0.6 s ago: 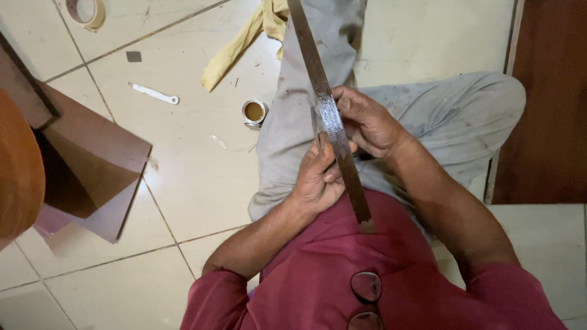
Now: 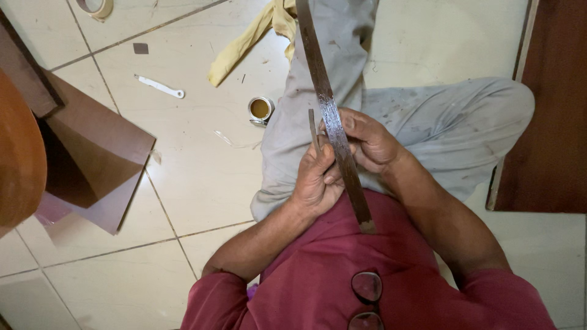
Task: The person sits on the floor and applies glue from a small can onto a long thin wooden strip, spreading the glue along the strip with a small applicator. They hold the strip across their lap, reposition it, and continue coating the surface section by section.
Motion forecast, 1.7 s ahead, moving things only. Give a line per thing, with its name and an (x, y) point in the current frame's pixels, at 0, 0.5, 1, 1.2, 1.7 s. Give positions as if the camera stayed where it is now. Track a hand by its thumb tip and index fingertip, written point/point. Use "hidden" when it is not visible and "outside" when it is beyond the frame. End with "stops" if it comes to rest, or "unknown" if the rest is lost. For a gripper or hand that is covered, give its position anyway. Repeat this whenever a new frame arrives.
long thin dark wooden strip: (329, 112) (337, 113) (363, 113) (354, 105) (327, 88)
small flat dark glue applicator: (314, 130) (312, 135) (265, 141) (254, 113) (256, 107)
left hand: (324, 147)/(336, 141) (330, 153)/(332, 132) (257, 148)/(278, 144) (250, 120)/(247, 120) (256, 111)/(250, 107)
right hand: (345, 118)/(326, 126) (359, 136)/(324, 138) (383, 136)/(356, 141) (374, 116)/(346, 120) (344, 101)/(320, 105)

